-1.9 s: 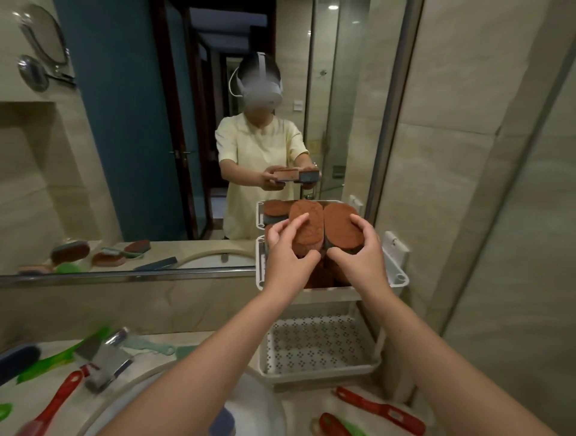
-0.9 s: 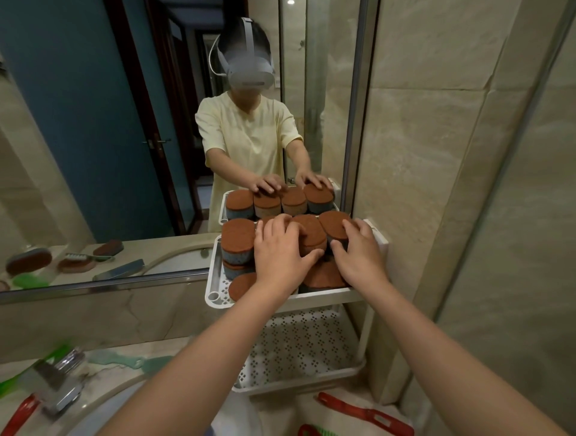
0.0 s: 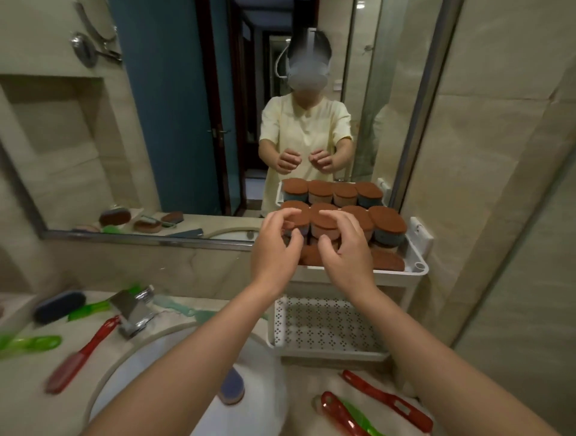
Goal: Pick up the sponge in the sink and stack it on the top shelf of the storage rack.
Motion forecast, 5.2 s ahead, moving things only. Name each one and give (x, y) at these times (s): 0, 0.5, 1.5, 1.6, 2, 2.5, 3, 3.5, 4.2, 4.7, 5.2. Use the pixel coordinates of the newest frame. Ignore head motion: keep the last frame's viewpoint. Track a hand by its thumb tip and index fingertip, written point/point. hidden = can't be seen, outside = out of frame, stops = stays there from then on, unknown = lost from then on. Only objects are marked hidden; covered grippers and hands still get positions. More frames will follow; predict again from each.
blue sponge with brown top: hidden outside outside outside outside outside outside (107, 259) (241, 232) (318, 228) (333, 247)
pink sponge with brown top: hidden outside outside outside outside outside (27, 268) (129, 240) (273, 222) (358, 227) (363, 248)
left hand: (298, 227)/(302, 211) (148, 297)/(139, 272) outside outside outside outside outside (103, 244)/(91, 251) (239, 222)/(233, 218) (321, 243)/(309, 205) (330, 253)/(336, 228)
right hand: (325, 235)/(319, 214) (177, 294)/(167, 268) outside outside outside outside (27, 275)/(38, 253) (105, 251)/(141, 235) (251, 231)/(288, 211) (357, 243)/(372, 208) (379, 256)/(366, 227)

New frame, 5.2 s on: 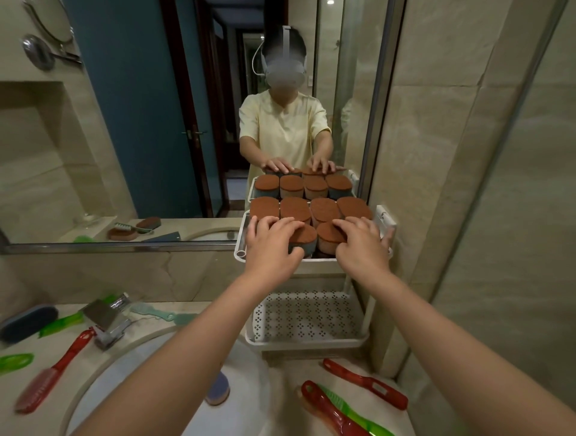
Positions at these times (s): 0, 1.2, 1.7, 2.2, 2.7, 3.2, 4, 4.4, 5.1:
pink sponge with purple and brown faces: (217, 388) (217, 388) (217, 388) (212, 383) (215, 391) (202, 385) (81, 424) outside outside
left hand: (298, 245)/(304, 219) (171, 311)/(174, 288) (165, 364)/(169, 344) (173, 390)/(183, 376) (181, 390)/(187, 373) (182, 379)/(182, 374) (64, 410)/(59, 415) outside outside
right hand: (346, 244)/(333, 217) (190, 307)/(178, 280) (188, 358)/(188, 338) (199, 378)/(207, 359) (198, 387)/(210, 360) (187, 351)/(190, 373) (91, 411)/(78, 414) outside outside

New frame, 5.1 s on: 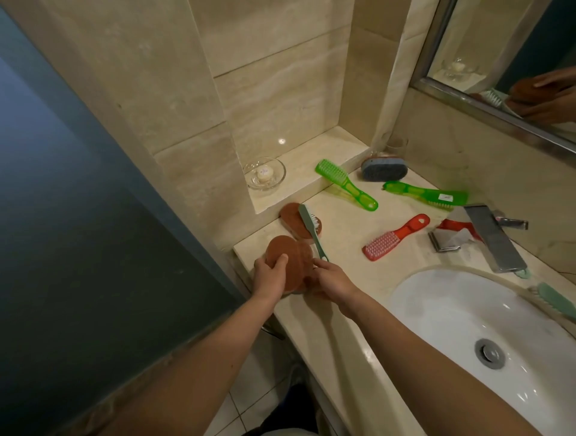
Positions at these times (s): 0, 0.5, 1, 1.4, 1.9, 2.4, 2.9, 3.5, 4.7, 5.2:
pink sponge with purple and brown faces: (284, 263) (335, 270) (537, 271) outside hidden hidden hidden hidden hidden hidden
blue sponge with worn brown top: (307, 267) (359, 282) outside outside hidden hidden hidden hidden hidden hidden
left hand: (283, 253)/(269, 257) (330, 261)/(330, 267) (538, 254)/(499, 238) outside unknown
right hand: (304, 265)/(298, 264) (362, 286)/(358, 265) outside unknown

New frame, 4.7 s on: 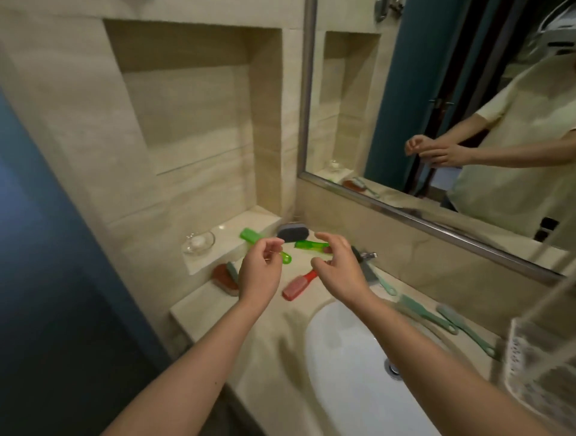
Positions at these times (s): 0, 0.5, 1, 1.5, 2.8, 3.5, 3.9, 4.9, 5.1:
pink sponge with brown top: (225, 278) (225, 278) (225, 278) (231, 269) (264, 235) (268, 227) (302, 227) outside outside
blue sponge with purple and brown faces: (292, 233) (292, 233) (292, 233) (292, 233) (294, 231) (293, 227) (326, 230) outside outside
small pale green brush: (233, 272) (233, 272) (233, 272) (245, 282) (266, 275) stops
left hand: (278, 254)/(284, 245) (219, 263)/(222, 255) (218, 279)/(217, 272) (225, 276)/(222, 270) (258, 228)/(254, 226) (259, 222)/(254, 219) (294, 222)/(293, 213) outside outside
right hand: (315, 258)/(315, 233) (241, 264)/(248, 244) (224, 282)/(246, 257) (225, 279)/(243, 269) (284, 232)/(280, 221) (291, 229)/(300, 223) (324, 216)/(329, 228) outside outside

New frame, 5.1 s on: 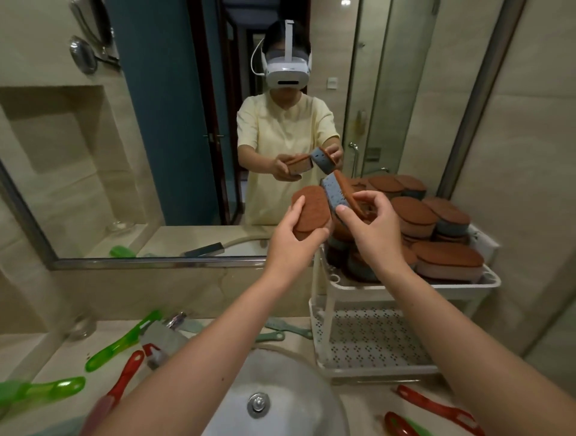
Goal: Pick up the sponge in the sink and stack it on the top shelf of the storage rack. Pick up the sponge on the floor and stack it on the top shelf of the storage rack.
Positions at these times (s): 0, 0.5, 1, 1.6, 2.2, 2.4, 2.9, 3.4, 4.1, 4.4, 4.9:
pink sponge with brown top: (311, 212) (353, 209) (352, 214) (352, 219) stops
blue sponge with purple and brown faces: (342, 196) (386, 210) (380, 212) (385, 215) stops
left hand: (328, 228)/(302, 194) (370, 222)/(343, 192) (365, 221)/(346, 198) (337, 240)/(330, 217) (214, 404)/(204, 378) outside unknown
right hand: (339, 205)/(351, 196) (377, 218)/(389, 209) (378, 218)/(386, 214) (373, 240)/(366, 223) (254, 402)/(242, 365) outside unknown

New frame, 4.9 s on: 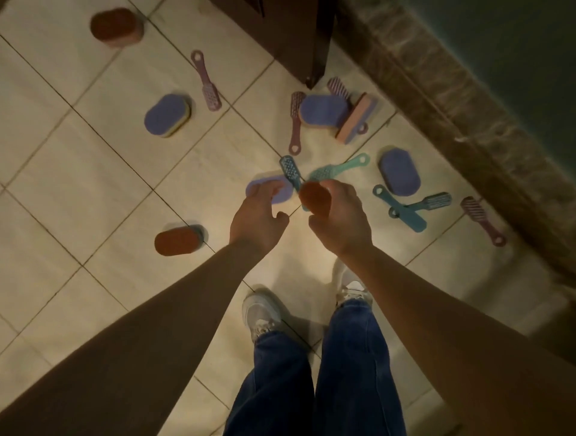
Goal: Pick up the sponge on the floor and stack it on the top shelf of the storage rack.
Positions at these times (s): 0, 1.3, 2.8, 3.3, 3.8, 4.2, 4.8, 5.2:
yellow sponge with purple and brown faces: (269, 189) (320, 206) hidden hidden hidden hidden hidden hidden
blue sponge with brown top: (315, 197) (367, 201) hidden hidden hidden hidden hidden hidden
left hand: (282, 213)/(280, 184) (308, 176)/(312, 193) unknown
right hand: (310, 217)/(321, 185) (352, 215)/(376, 179) unknown

